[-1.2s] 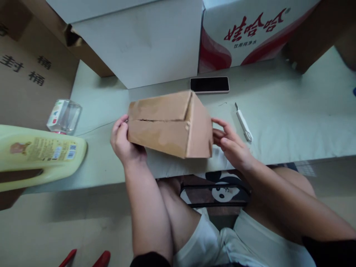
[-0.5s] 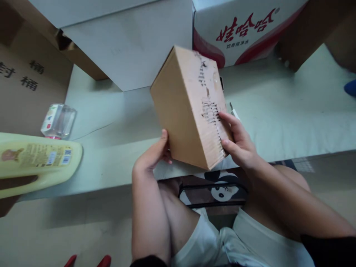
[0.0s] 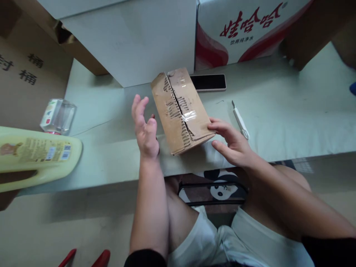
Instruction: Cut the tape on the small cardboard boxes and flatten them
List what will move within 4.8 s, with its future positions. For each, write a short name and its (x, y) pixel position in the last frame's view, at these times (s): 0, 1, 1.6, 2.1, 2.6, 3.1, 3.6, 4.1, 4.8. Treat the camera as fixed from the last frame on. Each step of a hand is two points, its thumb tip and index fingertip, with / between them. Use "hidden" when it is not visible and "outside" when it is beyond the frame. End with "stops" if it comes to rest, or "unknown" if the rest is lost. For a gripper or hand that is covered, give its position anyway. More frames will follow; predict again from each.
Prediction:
small brown cardboard box: (181, 111) (194, 98) (194, 104) (200, 105) (200, 103) (200, 106) (200, 105) (202, 106) (203, 105)
left hand: (151, 120)/(147, 100) (187, 131)/(182, 110) (198, 132)/(190, 120) (199, 133)/(198, 108) (200, 133)/(199, 105) (200, 129)/(204, 115) (194, 125)/(201, 122) (194, 127)/(206, 116) (194, 128)/(203, 122)
right hand: (211, 144)/(206, 129) (226, 110)/(225, 88) (220, 126)/(213, 116) (225, 134)/(215, 126) (224, 135)/(216, 125) (224, 135)/(219, 127) (223, 135)/(218, 127) (238, 129)/(231, 123) (237, 120)/(233, 110)

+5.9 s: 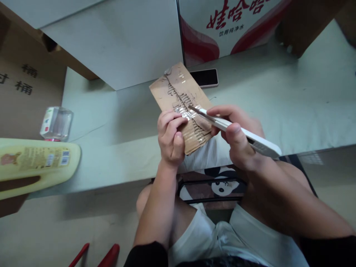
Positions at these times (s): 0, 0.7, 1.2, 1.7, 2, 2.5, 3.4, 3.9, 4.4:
small brown cardboard box: (181, 106) (182, 107) (182, 106) (182, 106) (181, 108) (176, 109) (174, 108) (174, 107) (178, 107)
white utility knife: (239, 133) (229, 135) (245, 134) (250, 127) (265, 123) hidden (216, 121) (221, 109) (221, 109)
left hand: (179, 134)/(187, 123) (179, 133)/(189, 123) (178, 133)/(188, 123) (178, 133)/(187, 123) (177, 136)/(182, 122) (197, 150)/(174, 122) unknown
right hand: (227, 125)/(203, 118) (208, 127)/(200, 121) (220, 126)/(204, 125) (216, 119)/(205, 121) (225, 116)/(209, 121) (226, 135)/(200, 127) (207, 135)/(214, 111) (205, 143)/(205, 123) (206, 137)/(206, 122)

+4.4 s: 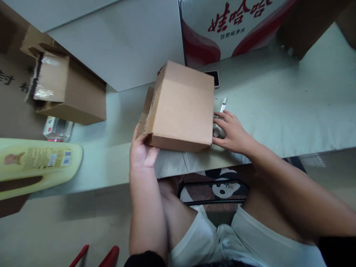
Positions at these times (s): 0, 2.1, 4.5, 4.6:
small brown cardboard box: (179, 108) (168, 119) outside outside
left hand: (150, 129)/(144, 121) (120, 126)/(141, 119) (141, 119)/(156, 118) (136, 120)/(153, 118)
right hand: (208, 138)/(207, 123) (231, 107)/(227, 107) unknown

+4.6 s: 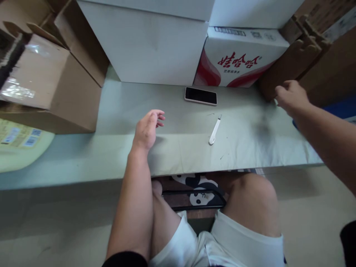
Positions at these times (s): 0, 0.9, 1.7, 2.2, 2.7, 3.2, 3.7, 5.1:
small brown cardboard box: (51, 85) (8, 92) (185, 129) (192, 132) (183, 127) (187, 95) (195, 115) (191, 117)
white utility knife: (215, 131) (215, 131) (215, 131) (215, 131) (215, 131) (215, 131) (215, 131) (228, 150)
left hand: (154, 111)/(164, 114) (40, 147)/(54, 149) (104, 116)/(129, 115) (158, 109)/(162, 108) (137, 110)/(146, 107) (154, 108)/(165, 117) (175, 122)/(169, 127) (165, 120)/(167, 99)
right hand: (273, 86)/(281, 83) (10, 133)/(26, 116) (205, 134)/(218, 110) (221, 138)/(212, 136) (218, 131)/(210, 129) (206, 148)/(205, 124) (218, 141)/(212, 130) (232, 164)/(235, 166)

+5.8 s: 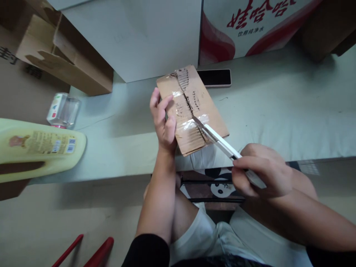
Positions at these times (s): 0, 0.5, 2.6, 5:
small brown cardboard box: (191, 110) (191, 110) (191, 110) (166, 110)
left hand: (171, 119)/(174, 98) (172, 118)/(175, 101) (171, 115)/(175, 103) (123, 117)/(129, 123)
right hand: (235, 163)/(230, 169) (234, 164)/(233, 173) (230, 182)/(222, 161) unknown

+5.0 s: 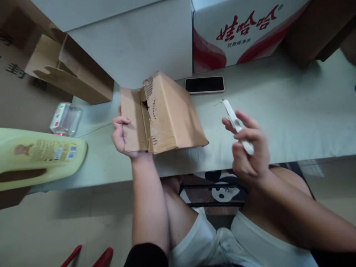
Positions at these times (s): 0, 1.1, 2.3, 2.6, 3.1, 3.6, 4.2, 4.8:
small brown cardboard box: (162, 117) (173, 106) (180, 110) (187, 111) (193, 127) (183, 123) (177, 116) (177, 117)
left hand: (122, 125)/(127, 130) (131, 118)/(148, 120) (150, 123)/(149, 127) (152, 123)/(152, 119) unknown

